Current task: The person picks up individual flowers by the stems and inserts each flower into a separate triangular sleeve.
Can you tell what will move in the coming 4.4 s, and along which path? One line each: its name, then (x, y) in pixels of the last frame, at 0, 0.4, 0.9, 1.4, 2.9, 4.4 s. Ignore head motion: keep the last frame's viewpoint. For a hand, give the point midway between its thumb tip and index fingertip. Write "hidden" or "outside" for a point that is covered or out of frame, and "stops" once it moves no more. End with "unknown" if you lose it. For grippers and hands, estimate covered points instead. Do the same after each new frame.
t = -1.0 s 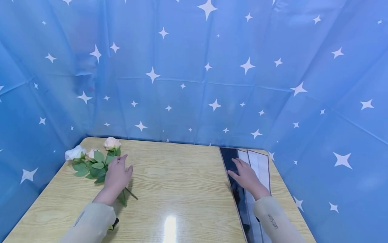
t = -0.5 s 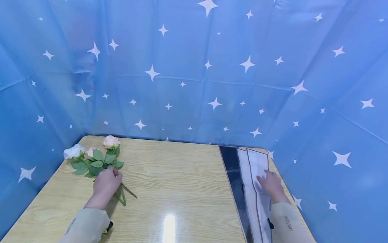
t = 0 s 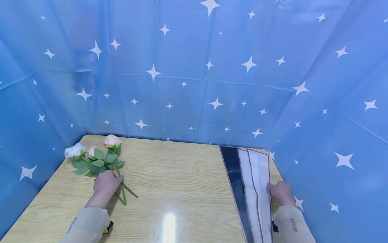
peach rose with leafy stem: (113, 156) (113, 156) (114, 156) (117, 156) (123, 154) (125, 136)
white triangular flower sleeve: (263, 187) (264, 188) (263, 188) (264, 188) (263, 186) (246, 157)
left hand: (124, 181) (123, 181) (123, 179) (123, 180) (124, 176) (130, 165)
right hand: (278, 184) (275, 187) (271, 190) (273, 189) (277, 184) (254, 159)

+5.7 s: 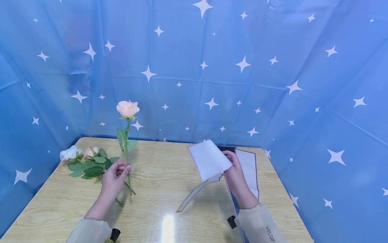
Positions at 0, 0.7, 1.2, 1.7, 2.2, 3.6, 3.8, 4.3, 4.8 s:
peach rose with leafy stem: (126, 136) (127, 137) (127, 136) (127, 137) (127, 136) (137, 127) (137, 128) (140, 126) (140, 126)
white triangular flower sleeve: (211, 170) (208, 173) (205, 175) (208, 183) (208, 181) (204, 177) (205, 177) (204, 180) (203, 181)
left hand: (133, 166) (134, 167) (134, 167) (133, 168) (134, 168) (145, 160) stops
right hand: (227, 156) (225, 157) (226, 156) (224, 159) (223, 157) (220, 151) (218, 152) (217, 155) (215, 154)

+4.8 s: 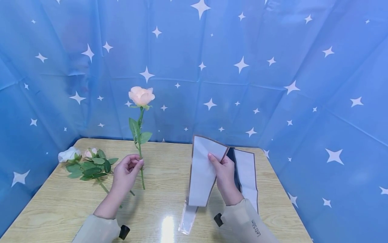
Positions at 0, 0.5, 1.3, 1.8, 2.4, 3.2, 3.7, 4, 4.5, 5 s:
peach rose with leafy stem: (139, 127) (141, 127) (146, 102) (142, 87) (160, 85) (180, 98) (185, 105) (187, 108) (190, 109) (189, 112)
white triangular flower sleeve: (202, 181) (200, 179) (195, 186) (192, 188) (190, 189) stops
left hand: (147, 160) (148, 160) (161, 137) (169, 124) (182, 125) (190, 134) (193, 139) (194, 140) (195, 141) (194, 137)
right hand: (214, 154) (215, 155) (205, 163) (199, 165) (196, 164) (195, 162) (195, 162) (195, 162) stops

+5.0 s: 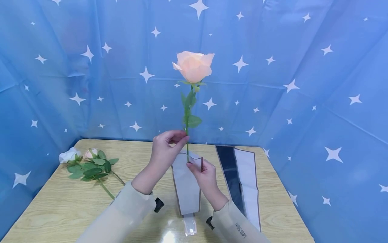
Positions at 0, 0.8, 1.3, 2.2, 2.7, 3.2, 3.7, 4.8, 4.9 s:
peach rose with leafy stem: (188, 111) (191, 115) (189, 116) (187, 123) (187, 127) (188, 128) (188, 129) (190, 135) (191, 136)
left hand: (193, 137) (196, 140) (186, 119) (189, 123) (191, 127) (191, 130) (190, 130) (193, 133) (194, 134)
right hand: (193, 164) (195, 161) (194, 162) (195, 161) (195, 160) (196, 160) (197, 159) (199, 156) (199, 156)

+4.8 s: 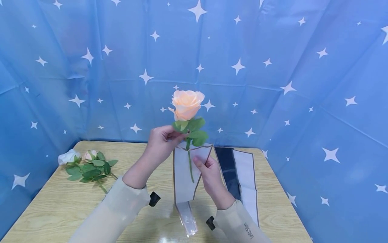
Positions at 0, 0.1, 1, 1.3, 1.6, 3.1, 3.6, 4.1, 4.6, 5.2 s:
peach rose with leafy stem: (189, 136) (190, 137) (190, 139) (189, 138) (191, 139) (191, 142) (191, 144) (192, 145) (193, 149) (192, 149)

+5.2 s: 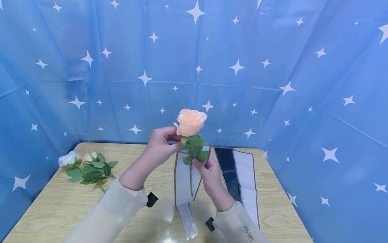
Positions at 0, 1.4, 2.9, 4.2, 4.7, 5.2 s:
peach rose with leafy stem: (190, 149) (189, 152) (189, 156) (191, 157) (190, 159) (189, 161)
left hand: (187, 140) (190, 142) (190, 148) (196, 137) (197, 139) (199, 142)

